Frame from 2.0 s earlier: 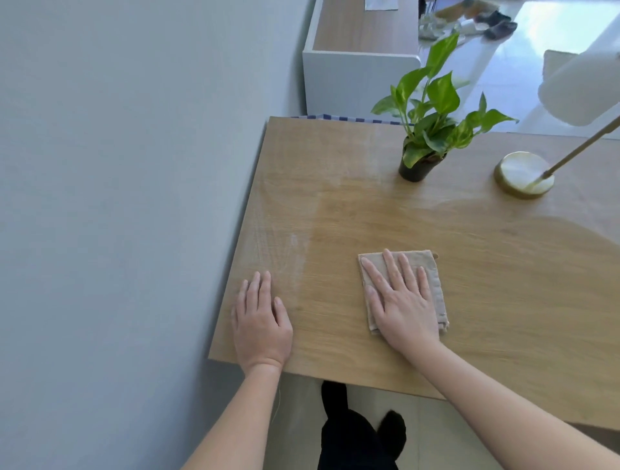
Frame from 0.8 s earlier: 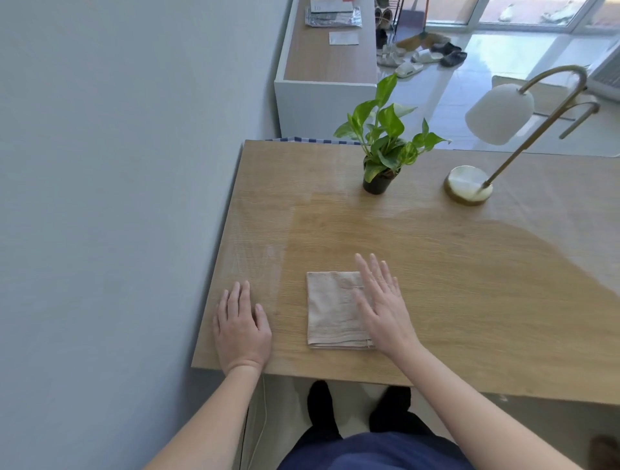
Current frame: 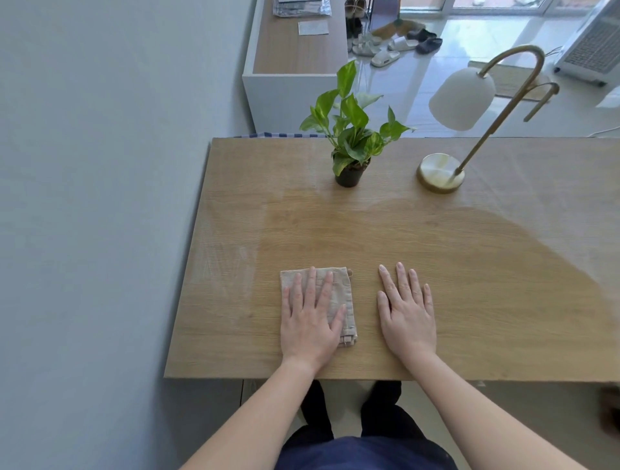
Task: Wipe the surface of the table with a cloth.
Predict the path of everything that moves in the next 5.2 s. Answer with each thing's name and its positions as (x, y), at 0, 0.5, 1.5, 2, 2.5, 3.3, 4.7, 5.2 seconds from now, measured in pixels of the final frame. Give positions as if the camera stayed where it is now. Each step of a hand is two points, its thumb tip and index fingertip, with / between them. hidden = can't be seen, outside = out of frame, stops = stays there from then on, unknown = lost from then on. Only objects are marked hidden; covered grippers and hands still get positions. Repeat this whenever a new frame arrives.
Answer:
folded beige cloth: (318, 307) (296, 272) (218, 316) (204, 359) (208, 313) (237, 277) (238, 266) (210, 290)
left hand: (341, 306)/(324, 272) (316, 267)/(304, 239) (235, 309)/(221, 279) (221, 352)/(204, 320) (224, 305)/(210, 276) (255, 269)/(243, 242) (256, 261)/(248, 233) (226, 283)/(217, 254)
right hand: (383, 293)/(386, 267) (384, 293)/(387, 267) (330, 266)/(334, 242) (329, 267)/(333, 242) (327, 266)/(332, 240) (330, 266)/(334, 240) (328, 265)/(332, 239) (329, 244)/(335, 219)

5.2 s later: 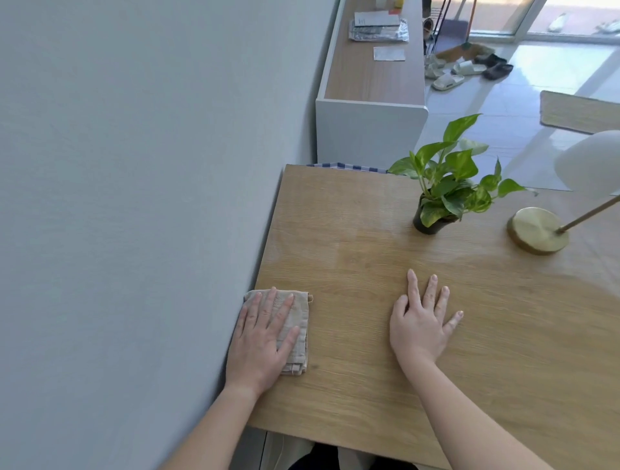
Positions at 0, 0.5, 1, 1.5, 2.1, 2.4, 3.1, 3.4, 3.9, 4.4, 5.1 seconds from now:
folded beige cloth: (275, 331) (289, 265) (301, 209) (308, 179) (317, 222) (324, 278) (331, 281) (337, 230) (343, 186) (351, 225) (360, 295)
left hand: (294, 327)/(287, 294) (306, 260)/(297, 233) (316, 204)/(309, 182) (322, 172)/(316, 155) (334, 218)/(326, 194) (344, 275)/(334, 245) (351, 278)/(342, 247) (357, 225)/(349, 200) (361, 182)/(354, 162) (370, 222)/(363, 197) (383, 293)/(374, 261)
right hand: (406, 298)/(414, 271) (402, 298)/(412, 271) (401, 297)/(410, 269) (398, 297)/(406, 268) (401, 289)/(411, 262) (404, 291)/(415, 265) (427, 298)/(435, 270) (427, 300)/(434, 273) (428, 302)/(434, 274) (429, 297)/(434, 270) (458, 299)/(470, 272)

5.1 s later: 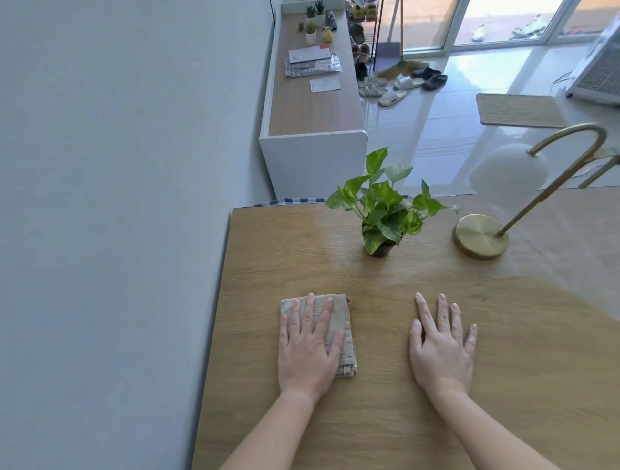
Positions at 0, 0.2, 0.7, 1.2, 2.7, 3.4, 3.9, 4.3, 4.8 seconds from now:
folded beige cloth: (318, 336) (322, 306) (327, 231) (330, 218) (318, 249) (273, 232) (250, 276) (243, 348) outside
left hand: (340, 330)/(327, 298) (344, 300)/(331, 271) (348, 222)/(335, 215) (348, 212)/(330, 225) (339, 242)/(329, 219) (288, 226)/(281, 206) (265, 270)/(254, 246) (261, 342)/(248, 310) (262, 463)/(245, 418)
right hand: (416, 322)/(422, 293) (418, 323)/(423, 294) (416, 325)/(422, 295) (418, 325)/(424, 295) (419, 325)/(423, 295) (420, 325)/(424, 296) (420, 324)/(423, 294) (421, 325)/(422, 296) (413, 336)/(419, 305)

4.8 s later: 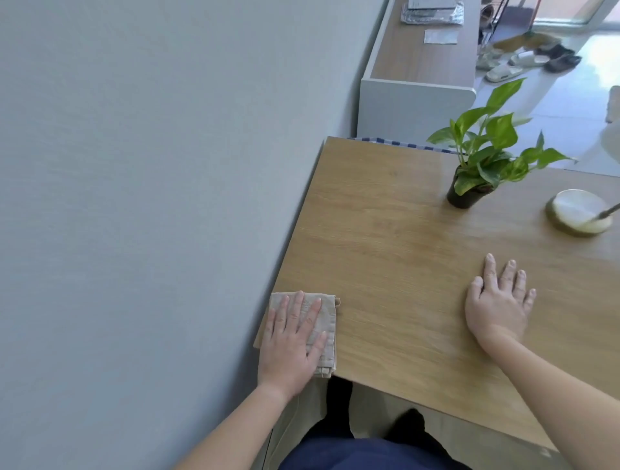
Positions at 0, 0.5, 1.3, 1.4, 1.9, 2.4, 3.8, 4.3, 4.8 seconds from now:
folded beige cloth: (301, 334) (398, 324) (418, 297) (419, 297) (444, 247) (534, 272) outside outside outside
left hand: (320, 334)/(313, 299) (424, 326)/(414, 290) (378, 255)/(371, 227) (375, 256)/(368, 227) (375, 254)/(369, 225) (375, 254)/(369, 226) (538, 298)/(527, 267) (582, 281)/(565, 249) (587, 279)/(569, 246)
right hand: (481, 280)/(494, 257) (482, 305)/(483, 280) (413, 290)/(419, 261) (401, 290)/(406, 263) (426, 241)/(431, 218) (512, 263)/(522, 243) outside outside outside

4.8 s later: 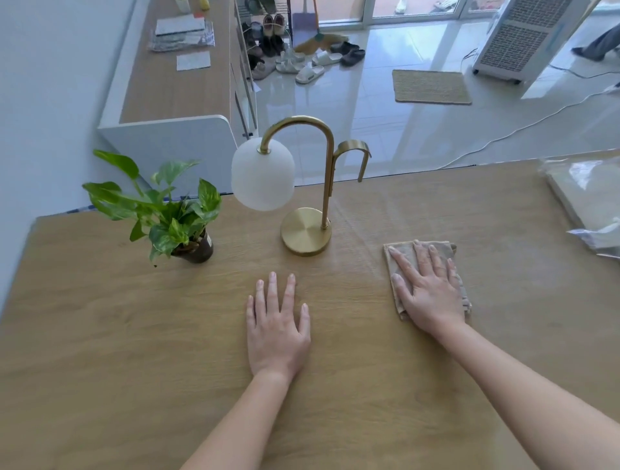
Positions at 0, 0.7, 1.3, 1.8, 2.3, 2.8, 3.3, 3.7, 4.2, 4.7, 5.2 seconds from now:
folded beige cloth: (426, 279) (407, 190) (402, 224) (417, 331) (427, 379) (387, 281) (365, 196) (364, 195) (372, 265) (288, 311) (252, 276)
left hand: (304, 305)/(288, 274) (304, 302)/(289, 271) (302, 303)/(288, 273) (302, 305)/(287, 275) (301, 307)/(286, 277) (307, 302)/(293, 271) (307, 299)/(293, 267) (303, 301)/(289, 270) (288, 313)/(280, 283) (143, 377)/(134, 348) (141, 379)/(132, 348)
right hand: (397, 275)/(396, 247) (379, 184)/(380, 167) (375, 223)/(377, 199) (385, 328)/(386, 296) (393, 372)/(393, 337) (356, 279)/(357, 250) (336, 190)/(338, 172) (335, 191)/(337, 171) (343, 259)/(347, 234) (256, 307)/(262, 275) (224, 272)/(228, 244)

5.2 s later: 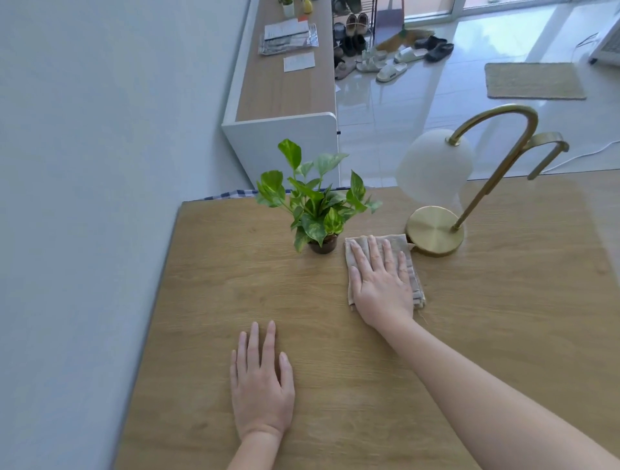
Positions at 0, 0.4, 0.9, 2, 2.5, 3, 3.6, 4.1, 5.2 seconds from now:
folded beige cloth: (384, 271) (376, 247) (369, 203) (374, 278) (306, 297) (320, 303) (487, 307) (513, 269) (391, 385)
left hand: (281, 356)/(269, 326) (281, 355)/(269, 325) (280, 355)/(268, 324) (279, 355)/(267, 325) (273, 356)/(253, 330) (264, 359)/(248, 334) (268, 358)/(253, 332) (271, 356)/(253, 332) (274, 360)/(253, 334)
right hand: (357, 265)/(359, 238) (350, 238)/(354, 215) (343, 207)/(352, 180) (350, 270)/(355, 243) (279, 298)/(277, 271) (296, 306)/(288, 279) (457, 296)/(453, 267) (483, 254)/(484, 229) (355, 371)/(370, 336)

